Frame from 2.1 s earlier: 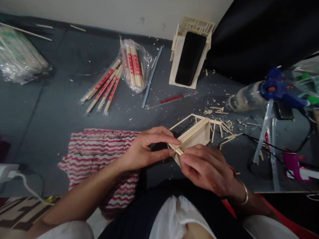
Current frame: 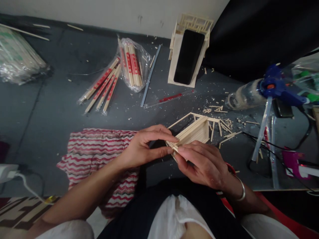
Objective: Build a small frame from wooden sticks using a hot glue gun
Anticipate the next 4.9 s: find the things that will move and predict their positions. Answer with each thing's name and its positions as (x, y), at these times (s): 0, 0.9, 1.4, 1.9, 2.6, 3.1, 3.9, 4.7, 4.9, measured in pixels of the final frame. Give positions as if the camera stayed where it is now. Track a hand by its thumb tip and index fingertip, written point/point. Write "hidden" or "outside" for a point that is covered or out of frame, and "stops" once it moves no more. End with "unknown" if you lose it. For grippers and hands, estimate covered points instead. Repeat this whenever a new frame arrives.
left hand: (175, 151)/(180, 143) (175, 152)/(181, 145) (175, 152)/(181, 145) (175, 152)/(181, 145) (175, 152)/(180, 145) (175, 153)/(180, 145) (175, 152)/(181, 145) (176, 153)/(180, 146) (174, 147)/(176, 138)
right hand: (177, 153)/(176, 153) (179, 152)/(177, 156) (178, 152)/(176, 157) (178, 153)/(176, 157) (178, 152)/(175, 158) (179, 152)/(175, 158) (179, 152)/(176, 159) (176, 154)/(175, 155) (183, 157)/(183, 148)

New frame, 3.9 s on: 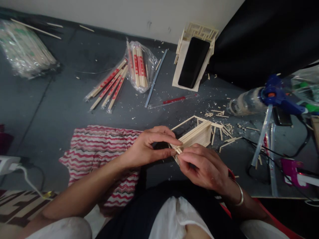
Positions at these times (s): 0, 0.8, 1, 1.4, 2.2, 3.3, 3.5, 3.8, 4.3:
wooden stick frame: (194, 135) (193, 136) (192, 137) (184, 135) (192, 119) (167, 117) stops
left hand: (178, 153)/(184, 146) (179, 154)/(183, 147) (177, 148)/(179, 140) (167, 130)/(164, 122) (177, 147)/(174, 130) (177, 138)/(171, 126) stops
right hand: (181, 153)/(179, 159) (179, 155)/(178, 155) (186, 158)/(187, 148) (204, 133)/(207, 127) (203, 119)/(205, 112) (186, 145)/(183, 136) (184, 145)/(183, 138) (183, 144)/(181, 142) (184, 143)/(180, 144)

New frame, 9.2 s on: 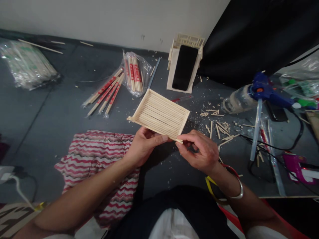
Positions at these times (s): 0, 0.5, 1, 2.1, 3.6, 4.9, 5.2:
wooden stick frame: (160, 114) (161, 114) (160, 114) (160, 115) (171, 127) (178, 119) (174, 116)
left hand: (172, 137)/(167, 126) (172, 137)/(167, 126) (172, 138)/(168, 125) (170, 134)/(166, 125) (166, 142)/(172, 133) (170, 138)/(169, 123) (170, 139)/(168, 125)
right hand: (178, 140)/(176, 140) (178, 140)/(176, 140) (178, 140)/(176, 139) (180, 143)/(177, 134) (189, 132)/(182, 119) (189, 128)/(185, 123) (186, 128)/(181, 118)

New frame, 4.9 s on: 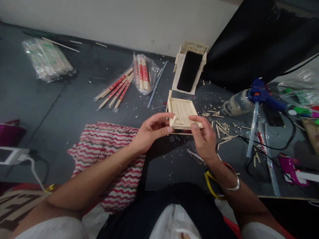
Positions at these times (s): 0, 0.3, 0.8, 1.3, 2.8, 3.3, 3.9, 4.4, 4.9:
wooden stick frame: (182, 114) (179, 112) (178, 113) (179, 114) (180, 116) (180, 107) (181, 100) (180, 99) (178, 96)
blue hot glue gun: (262, 94) (262, 94) (262, 94) (262, 94) (262, 94) (261, 97) (308, 99) (223, 138) (211, 143)
left hand: (175, 131)/(174, 117) (174, 132)/(173, 120) (175, 135)/(174, 125) (176, 137)/(176, 130) (174, 136)/(175, 131) (171, 127)/(166, 120) (169, 129)/(164, 121) (171, 131)/(163, 124) (171, 130)/(164, 125)
right hand: (192, 123)/(188, 120) (189, 124)/(185, 116) (192, 124)/(190, 117) (178, 134)/(176, 128) (213, 123)/(214, 109) (260, 108)/(273, 89) outside/(285, 112) (210, 152)/(203, 146) (200, 156)/(198, 133)

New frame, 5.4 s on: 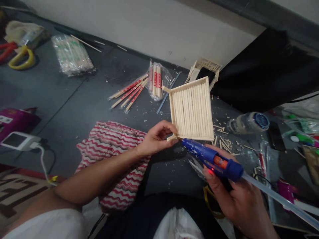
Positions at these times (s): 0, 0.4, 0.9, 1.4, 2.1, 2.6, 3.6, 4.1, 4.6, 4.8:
wooden stick frame: (192, 111) (192, 111) (191, 110) (191, 110) (191, 111) (193, 113) (198, 116) (201, 118) stops
blue hot glue gun: (215, 161) (215, 162) (212, 161) (213, 161) (215, 160) (218, 160) (225, 162) (217, 161) stops
left hand: (180, 142)/(173, 136) (180, 142)/(173, 136) (180, 142)/(174, 136) (180, 142)/(174, 136) (179, 141)/(175, 138) (178, 143)/(177, 140) (179, 143)/(178, 143) (179, 144)/(180, 144) stops
right hand: (204, 172)/(204, 149) (205, 172)/(205, 150) (203, 173)/(204, 150) (203, 173)/(203, 149) (208, 170)/(206, 150) (209, 170)/(206, 149) (215, 174)/(209, 153) (210, 173)/(205, 153) stops

